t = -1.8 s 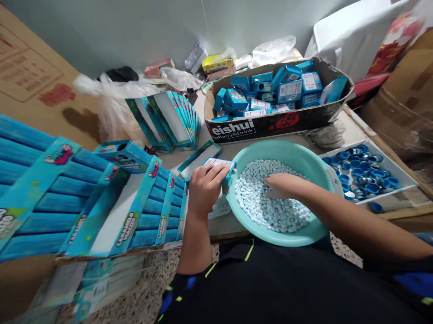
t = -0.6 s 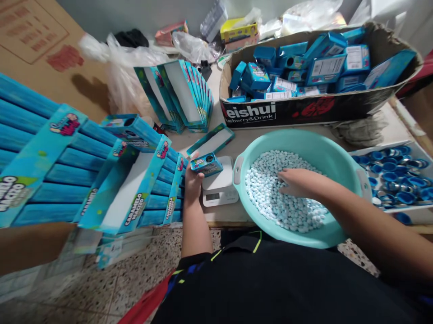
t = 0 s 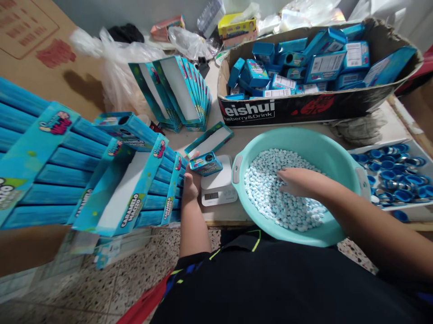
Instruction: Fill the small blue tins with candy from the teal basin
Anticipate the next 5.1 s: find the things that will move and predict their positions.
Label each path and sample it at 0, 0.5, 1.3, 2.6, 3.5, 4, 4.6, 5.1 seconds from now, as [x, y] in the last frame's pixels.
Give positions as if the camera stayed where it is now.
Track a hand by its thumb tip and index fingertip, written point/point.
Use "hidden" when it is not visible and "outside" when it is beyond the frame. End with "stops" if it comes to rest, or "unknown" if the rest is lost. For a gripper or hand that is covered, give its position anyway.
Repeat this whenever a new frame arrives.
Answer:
left hand: [185, 173]/[200, 153] [175, 168]/[192, 152] [203, 170]/[199, 157] [213, 168]/[201, 157] unknown
right hand: [281, 187]/[279, 182] [281, 187]/[280, 182] [279, 186]/[278, 182] [279, 190]/[277, 184] [285, 186]/[280, 187] [285, 189]/[279, 187] [250, 167]/[247, 170] [213, 162]/[209, 165]

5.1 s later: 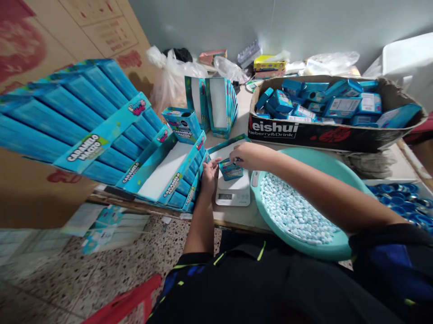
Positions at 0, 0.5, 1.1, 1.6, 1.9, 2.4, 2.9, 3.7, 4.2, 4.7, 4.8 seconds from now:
small blue candy tin: [231, 169] [231, 169] [231, 169] [231, 169] [231, 169] [233, 164] [177, 117] [165, 133] [169, 129] stops
left hand: [201, 163]/[220, 160] [200, 160]/[219, 160] [202, 161]/[219, 160] [205, 161]/[221, 160] [206, 161]/[221, 161] [245, 166]/[237, 157] [197, 125]/[182, 108] [194, 139]/[155, 122] unknown
right hand: [238, 162]/[233, 164] [247, 169]/[241, 168] [239, 159]/[237, 156] [273, 193]/[269, 184] [275, 193]/[275, 192] [275, 194]/[273, 195] [275, 195]/[270, 194] [279, 188]/[273, 187] unknown

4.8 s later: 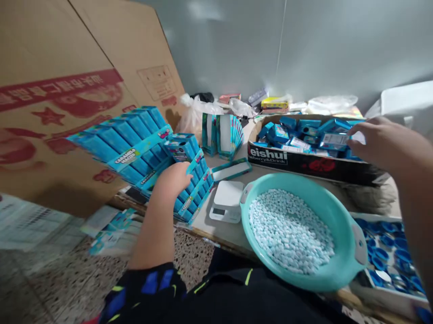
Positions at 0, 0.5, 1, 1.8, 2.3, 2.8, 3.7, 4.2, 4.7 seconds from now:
small blue candy tin: hidden hidden [326, 137] [277, 175] [282, 179] [281, 181] [279, 196] [278, 193] [278, 189]
left hand: [193, 178]/[191, 174] [189, 171]/[189, 166] [263, 174]/[257, 159] [279, 182]/[275, 171] [279, 186]/[278, 175] [279, 188]/[279, 173] [280, 205]/[281, 199] [280, 203]/[283, 196] [282, 200]/[291, 187]
right hand: [344, 139]/[345, 140] [320, 161]/[318, 160] [318, 145]/[320, 133] [285, 199]/[283, 189] [257, 227]/[262, 224] [268, 251]/[266, 228] [280, 171]/[290, 172] stops

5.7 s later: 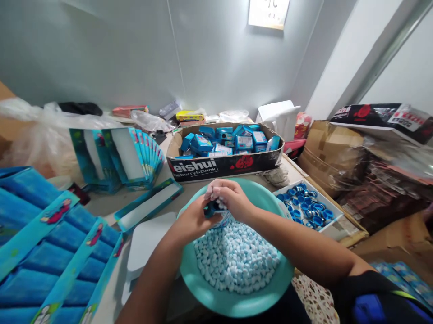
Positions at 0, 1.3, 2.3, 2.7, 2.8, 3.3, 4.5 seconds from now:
small blue candy tin: [214, 208] [211, 197] [208, 200] [208, 202] [208, 202] [208, 202] [205, 204]
left hand: [222, 216]/[223, 200] [215, 204]/[212, 188] [214, 206]/[213, 191] [215, 207]/[215, 192] [215, 208]/[215, 193] [216, 207]/[215, 194] [211, 210]/[211, 193]
right hand: [212, 191]/[215, 198] [221, 183]/[217, 180] [217, 195]/[212, 197] [214, 197]/[210, 198] [214, 197]/[210, 200] [211, 200]/[207, 199] [211, 198]/[208, 209]

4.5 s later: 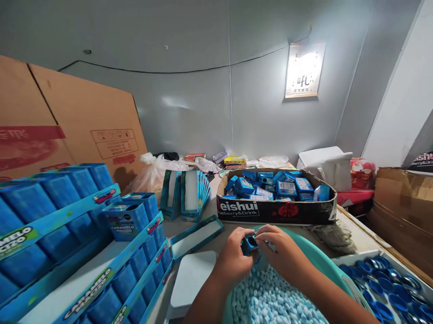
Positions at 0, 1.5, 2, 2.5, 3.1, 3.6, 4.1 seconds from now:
small blue candy tin: [251, 245] [254, 234] [253, 238] [252, 238] [253, 240] [252, 237] [251, 234]
left hand: [257, 254]/[257, 233] [258, 239]/[251, 221] [256, 240]/[250, 224] stops
right hand: [258, 239]/[254, 251] [278, 278]/[290, 279] unknown

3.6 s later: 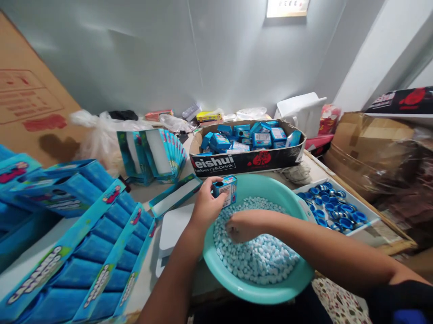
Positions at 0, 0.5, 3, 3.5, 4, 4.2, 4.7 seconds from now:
small blue candy tin: [224, 190] [223, 188] [234, 200] [230, 202] [230, 194] [231, 193] [246, 210]
handful of white and blue candies: hidden hidden hidden hidden hidden [240, 207] [243, 186]
right hand: [237, 243]/[235, 244] [229, 228]/[233, 222] unknown

